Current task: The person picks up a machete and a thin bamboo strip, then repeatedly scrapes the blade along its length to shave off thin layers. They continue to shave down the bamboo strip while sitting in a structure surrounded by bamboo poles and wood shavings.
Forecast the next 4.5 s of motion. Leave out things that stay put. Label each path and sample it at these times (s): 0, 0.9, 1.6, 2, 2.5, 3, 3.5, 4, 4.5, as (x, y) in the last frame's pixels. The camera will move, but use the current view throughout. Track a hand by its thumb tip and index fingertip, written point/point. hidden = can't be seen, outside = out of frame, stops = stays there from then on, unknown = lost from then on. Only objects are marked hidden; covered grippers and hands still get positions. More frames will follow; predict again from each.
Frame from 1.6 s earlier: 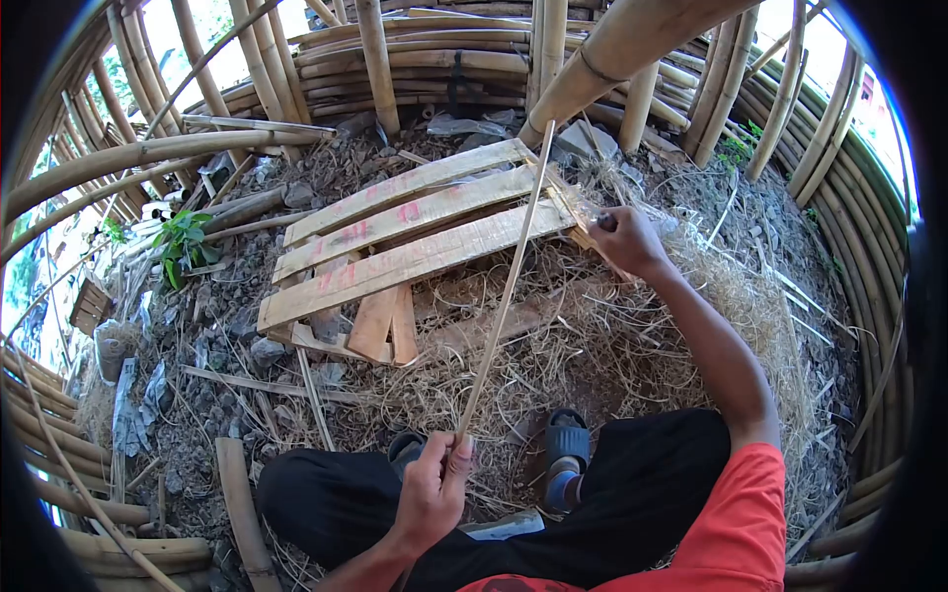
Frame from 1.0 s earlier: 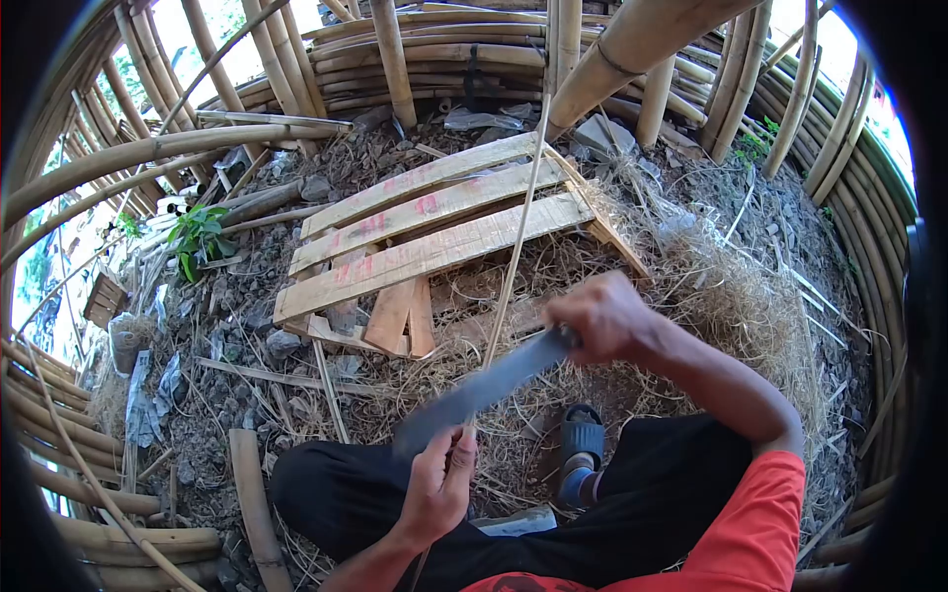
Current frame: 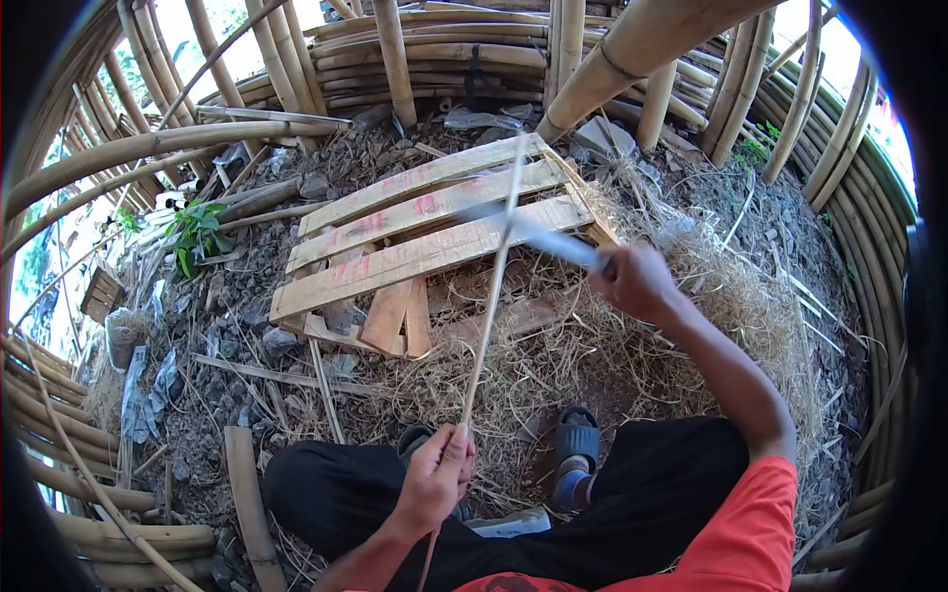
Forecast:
steel machete with dark handle: (542, 238) (486, 381) (558, 217) (551, 219) (527, 256) (587, 185) (589, 235) (645, 173) (492, 389)
thin bamboo strip: (481, 352) (469, 342) (465, 366) (459, 345) (499, 343) (517, 365) (532, 359) (521, 353) (498, 346)
left hand: (462, 431)/(471, 453) (452, 430)/(462, 460) (449, 433)/(460, 463) (441, 441)/(453, 469) (473, 454)/(480, 483) (484, 457)/(487, 488) (497, 452)/(499, 482) (489, 448)/(493, 475) (469, 442)/(477, 475)
right hand: (595, 273)/(594, 275) (553, 352)/(552, 336) (615, 241)/(616, 242) (598, 274)/(607, 280) (599, 268)/(603, 268) (647, 220)/(647, 226) (639, 253)/(641, 256) (654, 223)/(661, 230) (565, 344)/(564, 340)

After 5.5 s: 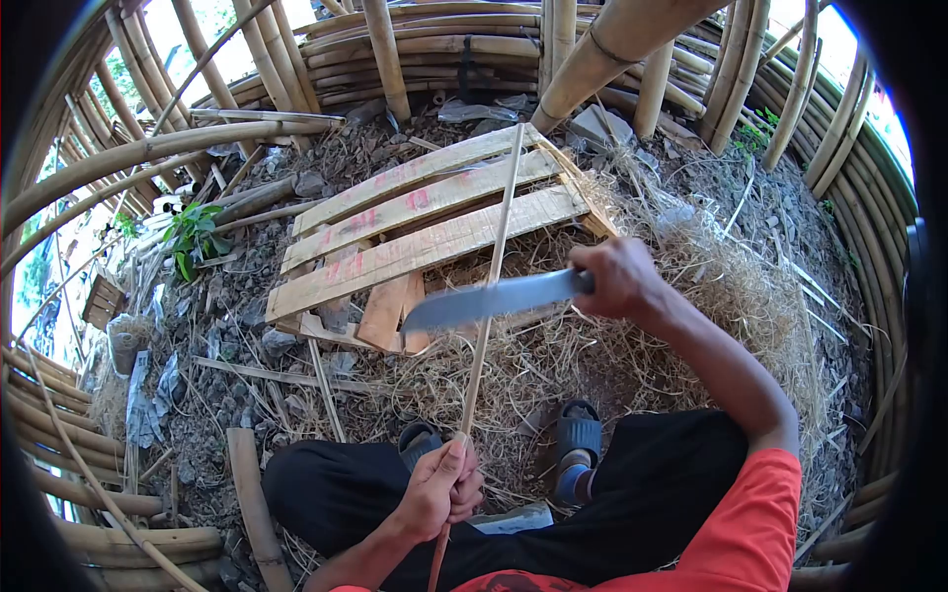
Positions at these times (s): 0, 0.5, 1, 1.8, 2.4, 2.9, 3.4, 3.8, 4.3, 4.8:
steel machete with dark handle: (507, 296) (539, 249) (584, 224) (605, 200) (642, 163) (513, 332) (522, 254) (564, 207) (642, 171) (595, 200)
thin bamboo strip: (480, 348) (516, 353) (549, 361) (539, 360) (527, 354) (504, 353) (509, 356) (517, 350) (552, 348) (545, 355)
left hand: (455, 438)/(460, 476) (477, 447)/(479, 481) (496, 464)/(491, 499) (499, 453)/(496, 485) (484, 449)/(486, 483) (478, 435)/(486, 460) (480, 449)/(479, 477) (487, 449)/(491, 472) (502, 457)/(501, 480) (498, 471)/(494, 490)
right hand: (584, 281)/(581, 277) (608, 255)/(608, 258) (639, 235)/(646, 237) (642, 232)/(646, 237) (644, 210)/(653, 225) (590, 308)/(594, 303) (596, 268)/(598, 270) (622, 231)/(627, 241) (648, 220)/(658, 234) (643, 228)/(643, 228)

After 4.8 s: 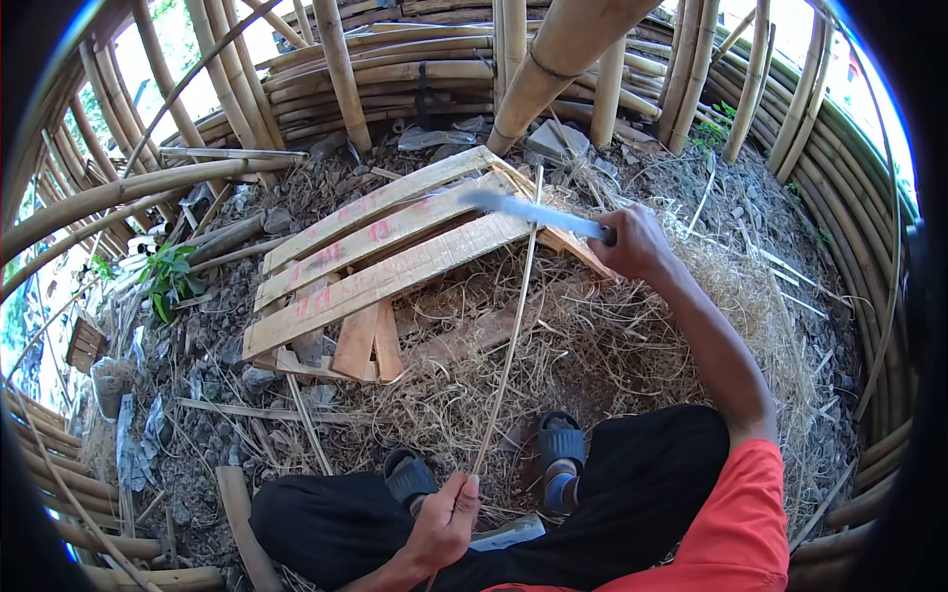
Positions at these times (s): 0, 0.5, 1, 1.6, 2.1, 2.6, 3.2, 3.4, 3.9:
steel machete with dark handle: (545, 216) (616, 169) (517, 265) (534, 237) (480, 362) (465, 341) (484, 247) (456, 309) (465, 260)
thin bamboo strip: (507, 370) (513, 368) (493, 371) (492, 393) (471, 368) (448, 376) (449, 370) (442, 393) (440, 375)
left hand: (473, 485)/(472, 504) (477, 477)/(479, 501) (473, 476)/(473, 498) (465, 471)/(468, 482) (451, 461)/(463, 466) (437, 460)/(453, 461) (438, 464)/(448, 469) (432, 463)/(444, 473) (430, 466)/(441, 485)
right hand: (595, 237)/(596, 237) (617, 212)/(620, 225) (585, 265)/(586, 269) (586, 266)/(591, 263) (535, 341)/(538, 333) (521, 326)/(526, 319) (535, 269)/(539, 265) (525, 312)/(530, 307) (531, 285)/(536, 294)

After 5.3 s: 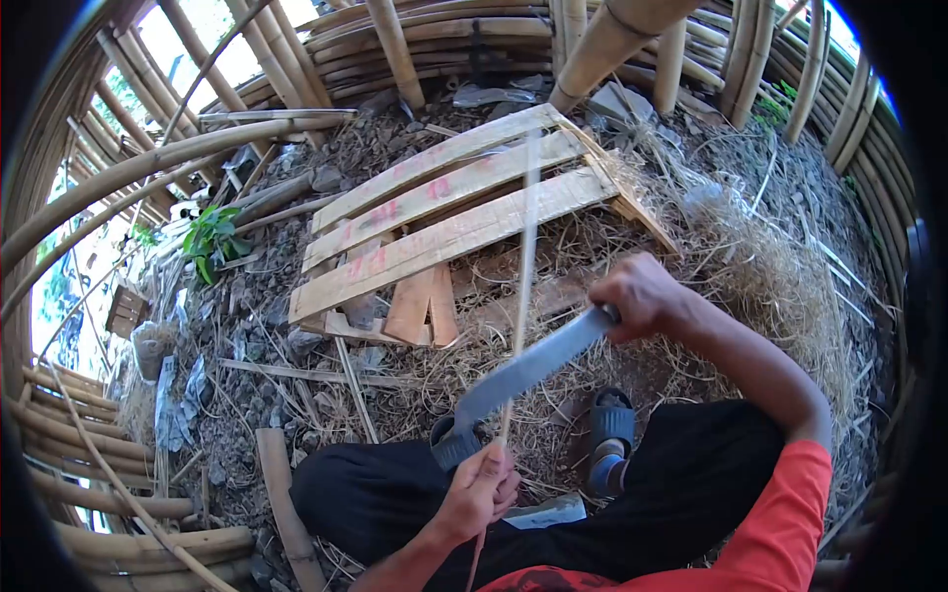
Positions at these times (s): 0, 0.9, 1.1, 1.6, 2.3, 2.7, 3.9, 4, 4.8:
steel machete with dark handle: (536, 364) (527, 363) (551, 239) (521, 344) (563, 211) (661, 157) (616, 238) (621, 249) (522, 199)
thin bamboo strip: (518, 343) (509, 342) (519, 339) (524, 322) (517, 349) (558, 342) (489, 344) (489, 340) (490, 384)
left hand: (498, 447)/(505, 478) (495, 444)/(498, 466) (503, 450)/(506, 470) (503, 450)/(501, 469) (505, 452)/(504, 471) (518, 458)/(518, 476) (479, 440)/(485, 453) (478, 440)/(488, 449) (486, 399)/(497, 360)
right hand: (606, 317)/(609, 312) (599, 320)/(597, 313) (615, 275)/(617, 272) (605, 323)/(609, 320) (624, 257)/(627, 269) (657, 216)/(667, 226) (667, 276)/(672, 272) (668, 279)/(673, 273) (535, 257)/(524, 272)

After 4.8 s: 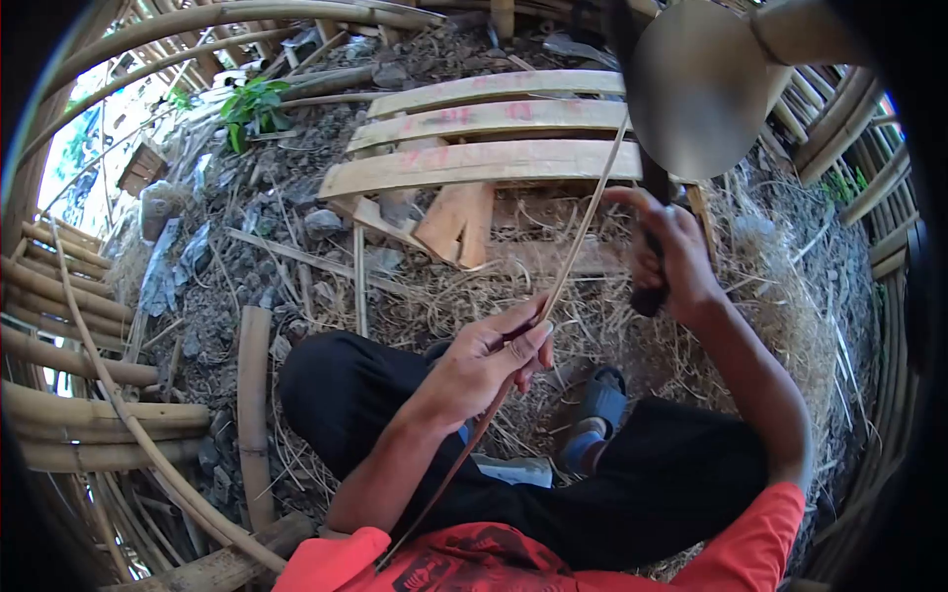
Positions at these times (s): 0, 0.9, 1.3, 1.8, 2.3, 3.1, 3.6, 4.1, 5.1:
steel machete with dark handle: (640, 141) (618, 154) (528, 225) (510, 256) (466, 341) (469, 325) (477, 334) (490, 327) (486, 335)
thin bamboo strip: (545, 314) (568, 320) (536, 282) (533, 264) (533, 272) (539, 261) (540, 269) (527, 263) (541, 264)
left hand: (541, 328)/(555, 292) (517, 381)/(520, 407) (499, 355)/(508, 384) (498, 349)/(510, 376) (497, 353)/(511, 378) (496, 365)/(508, 389) (502, 366)/(511, 392) (491, 364)/(503, 388) (505, 357)/(515, 392)
right hand: (636, 200)/(614, 212) (659, 225)/(653, 257) (590, 293)/(597, 306) (575, 309)/(581, 310) (567, 349)/(588, 329) (578, 334)/(592, 318) (585, 335)/(595, 321) (594, 322)/(603, 311) (587, 345)/(596, 329)

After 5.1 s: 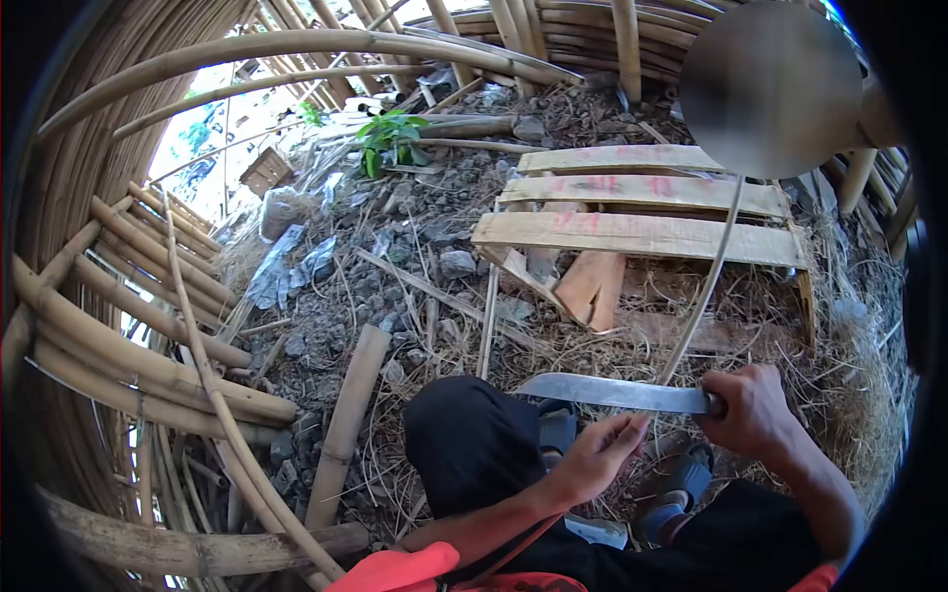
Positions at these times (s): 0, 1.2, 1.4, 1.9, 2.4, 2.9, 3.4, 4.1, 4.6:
steel machete with dark handle: (625, 395) (661, 308) (668, 305) (618, 395) (630, 368) (621, 387) (711, 293) (689, 316) (826, 262)
thin bamboo strip: (686, 337) (712, 343) (711, 348) (684, 344) (682, 337) (692, 340) (685, 344) (706, 348) (731, 368)
left hand: (644, 415)/(642, 448) (659, 448)/(663, 431) (650, 448)/(662, 431) (638, 433)/(657, 417) (639, 431)/(649, 429) (647, 432)/(658, 430) (639, 433)/(644, 428) (633, 465)/(638, 457) (633, 486)/(637, 481)
right hand: (707, 413)/(717, 400) (669, 410)/(685, 396) (677, 397)/(693, 391) (697, 411)/(714, 398) (713, 373)/(717, 358) (705, 383)/(709, 376) (772, 326)/(770, 320) (765, 336)/(765, 334) (839, 313)/(837, 323)

